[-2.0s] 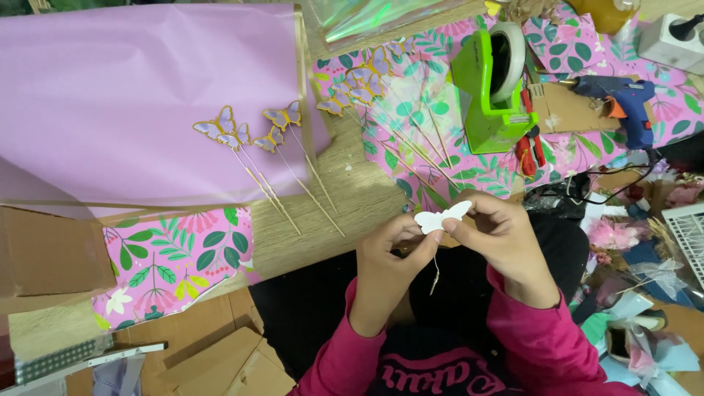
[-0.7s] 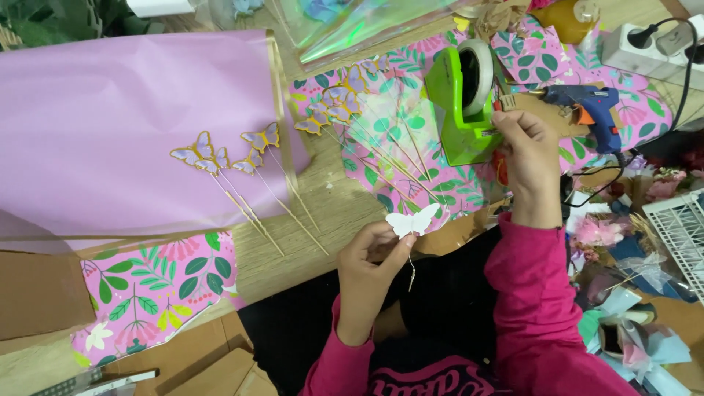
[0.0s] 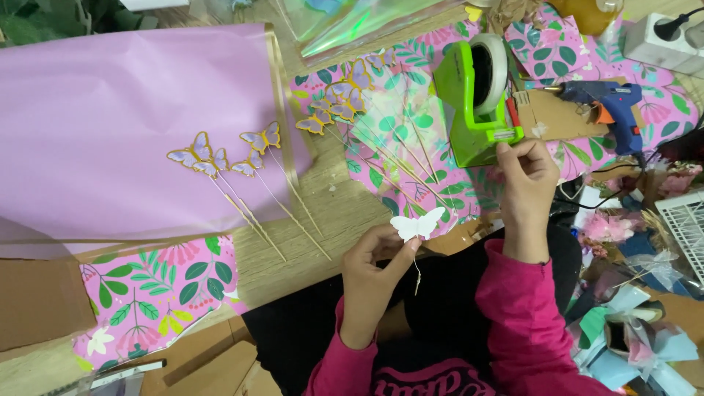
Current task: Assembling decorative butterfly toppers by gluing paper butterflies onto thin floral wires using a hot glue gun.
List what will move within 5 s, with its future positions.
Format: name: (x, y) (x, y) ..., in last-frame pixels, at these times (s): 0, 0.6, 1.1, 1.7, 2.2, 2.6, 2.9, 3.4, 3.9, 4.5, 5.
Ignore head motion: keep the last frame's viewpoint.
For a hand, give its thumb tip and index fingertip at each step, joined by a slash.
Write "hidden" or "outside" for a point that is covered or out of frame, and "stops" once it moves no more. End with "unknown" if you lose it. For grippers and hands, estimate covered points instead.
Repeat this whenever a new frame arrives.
paper butterfly topper on wire stem: (418, 227) (422, 231) (424, 245) (419, 244) (419, 241) (424, 245) (423, 249) (427, 256) (426, 258) (437, 251) (434, 250)
strip of clear tape: (504, 139) (481, 191) hidden hidden hidden hidden hidden hidden hidden hidden hidden
left hand: (417, 246)/(407, 237) (421, 251)/(409, 240) (426, 262)/(417, 248) (424, 260)/(417, 242) (422, 260)/(413, 244) (426, 262)/(415, 254) (414, 260)/(409, 260) (423, 258)/(413, 263) (421, 254)/(410, 269) (424, 259)/(417, 253) (429, 260)/(418, 253)
right hand: (504, 148)/(510, 159) (510, 197)/(514, 191) (450, 266)/(444, 257) (447, 249)/(437, 245) (427, 250)/(440, 239) (424, 248)/(458, 235) (481, 223)/(474, 198) (434, 257)/(430, 250) (430, 258)/(429, 253) (440, 240)/(436, 238) (436, 244)/(431, 240)

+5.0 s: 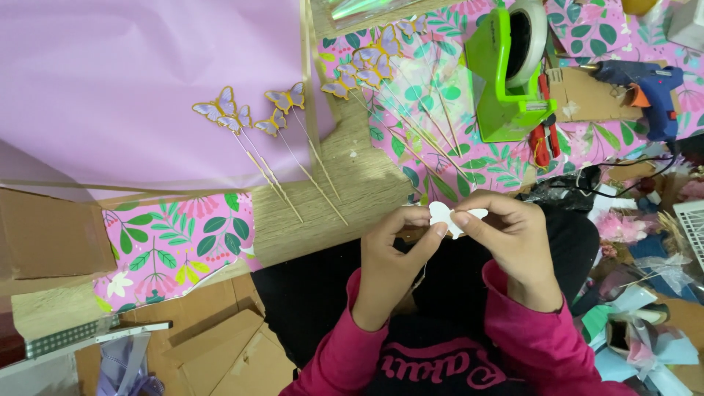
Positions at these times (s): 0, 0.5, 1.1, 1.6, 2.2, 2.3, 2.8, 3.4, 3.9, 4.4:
paper butterfly topper on wire stem: (454, 218) (371, 198) (426, 74) (401, 60) (361, 40) (361, 40) (361, 40) hidden hidden hidden
paper butterfly topper on wire stem: (288, 100) (288, 100) (288, 100) (288, 100) (288, 100) (288, 100) (326, 73) (354, 98) outside (141, 146)
left hand: (449, 227)/(437, 220) (364, 191)/(355, 188) (275, 188)/(240, 166) (241, 196)/(219, 177) (247, 201)/(229, 175) (239, 204)/(207, 181) (245, 228)/(264, 204) (379, 203)/(374, 190) (132, 273)/(126, 272) (248, 234)/(245, 222)
right hand: (454, 214)/(449, 211) (441, 264)/(426, 260) (474, 186)/(474, 179) (453, 150)/(463, 144) (367, 176)/(370, 145) (352, 164)/(351, 159) (372, 159)/(375, 160) (432, 171)/(434, 160) (476, 152)/(482, 148) (482, 173)/(482, 171)

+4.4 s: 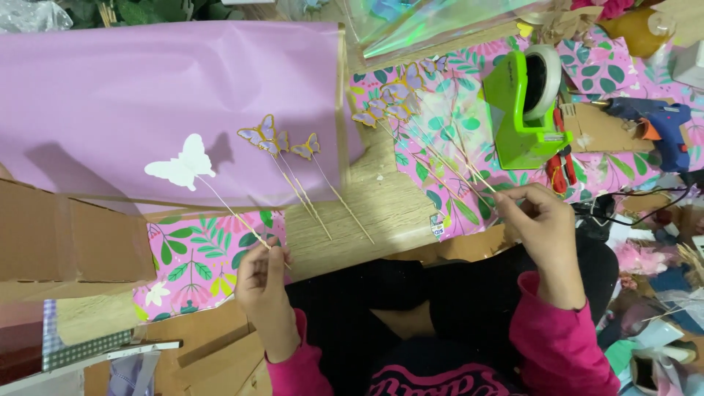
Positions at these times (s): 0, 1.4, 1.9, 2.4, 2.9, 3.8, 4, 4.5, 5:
paper butterfly topper on wire stem: (187, 168) (516, 150) (599, 156) (578, 155) (644, 151) (601, 138) (602, 141) (565, 148) (548, 135)
left hand: (276, 252)/(274, 241) (481, 273)/(481, 255) (495, 275)/(504, 258) (496, 271)/(495, 263) (461, 246)/(485, 246) (503, 262)/(495, 258) (498, 250)/(491, 252) (486, 261)/(491, 257) (489, 251)/(479, 231)
right hand: (499, 200)/(499, 198) (563, 247)/(555, 234) (515, 251)/(516, 243) (507, 253)/(513, 250) (542, 234)/(548, 237) (508, 244)/(516, 235) (496, 246)/(503, 238) (497, 258)/(499, 245) (499, 242)/(504, 244)

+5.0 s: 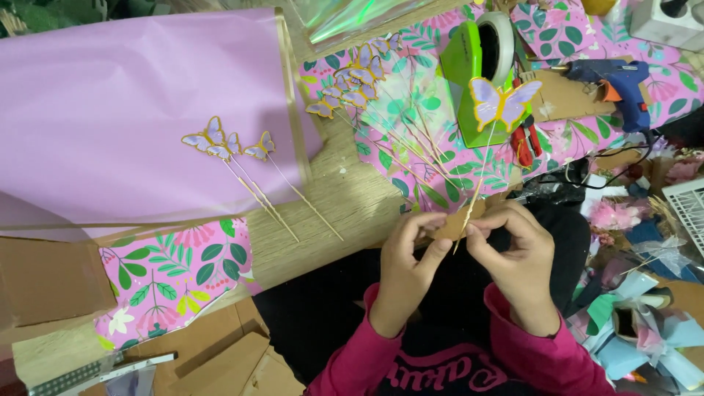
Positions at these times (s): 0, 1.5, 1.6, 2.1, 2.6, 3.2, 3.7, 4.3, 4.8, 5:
paper butterfly topper on wire stem: (500, 109) (350, 163) (366, 165) (335, 154) (346, 169) (334, 156) (341, 165) (353, 166) (341, 182) (355, 181)
left hand: (454, 235)/(445, 215) (414, 218)/(411, 214) (427, 222)/(422, 218) (401, 201)/(404, 204) (402, 209)/(407, 213) (398, 202)/(402, 206) (409, 209)/(409, 211) (425, 217)/(420, 212) (427, 220)/(423, 218) (430, 217)/(426, 216)
right hand: (465, 224)/(471, 226) (454, 254)/(459, 219) (442, 245)/(447, 228) (426, 237)/(415, 239) (432, 222)/(427, 227) (433, 233)/(427, 234) (442, 228)/(441, 219) (457, 231)/(456, 224) (456, 234)/(457, 232) (448, 232)/(447, 231)

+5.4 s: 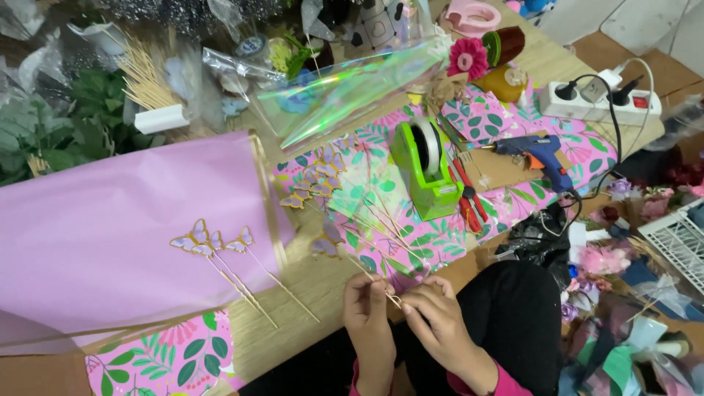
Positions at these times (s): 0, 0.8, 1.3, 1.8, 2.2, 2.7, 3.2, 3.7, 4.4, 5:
paper butterfly topper on wire stem: (331, 242) (359, 240) (400, 224) (480, 218) (502, 215) (501, 212) (505, 211) (509, 208) (514, 208) (469, 194)
left hand: (380, 287)/(380, 280) (379, 284)/(386, 282) (392, 285)/(398, 282) (425, 325)/(421, 311) (438, 335)/(434, 316) (439, 333)/(438, 315) (444, 335)/(448, 320) (445, 338)/(449, 325) (445, 339)/(451, 327) (424, 330)/(428, 320)
right hand: (400, 307)/(397, 306) (396, 311)/(397, 314) (431, 265)/(422, 258) (458, 256)/(454, 257) (472, 250)/(469, 250) (474, 244)/(470, 245) (477, 238)/(472, 242) (479, 236)/(475, 240) (490, 238)/(493, 234) (473, 243)/(446, 226)

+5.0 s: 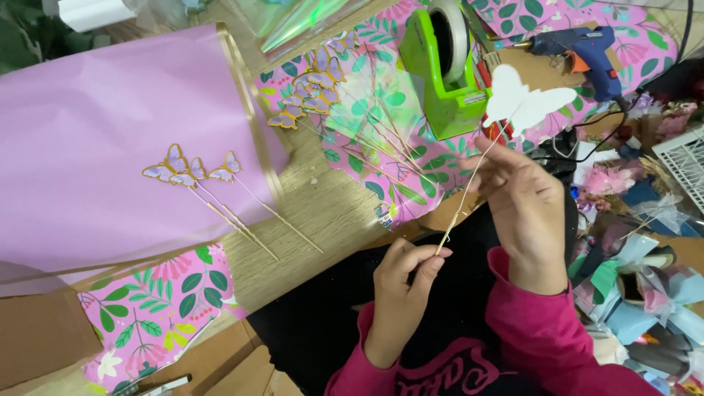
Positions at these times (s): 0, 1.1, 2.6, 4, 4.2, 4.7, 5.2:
paper butterfly topper on wire stem: (523, 102) (439, 99) (420, 44) (589, 91) (579, 103) (594, 102) (655, 133)
left hand: (441, 262)/(446, 251) (423, 254)/(433, 252) (413, 193)/(402, 165) (468, 279)/(476, 253) (466, 282)/(470, 248) (469, 288)/(475, 254) (463, 281)/(477, 267)
right hand: (524, 170)/(483, 145) (442, 230)/(437, 226) (477, 135)/(492, 154) (474, 249)/(475, 224) (472, 245)/(475, 194) (484, 255)/(478, 242) (502, 248)/(496, 242)

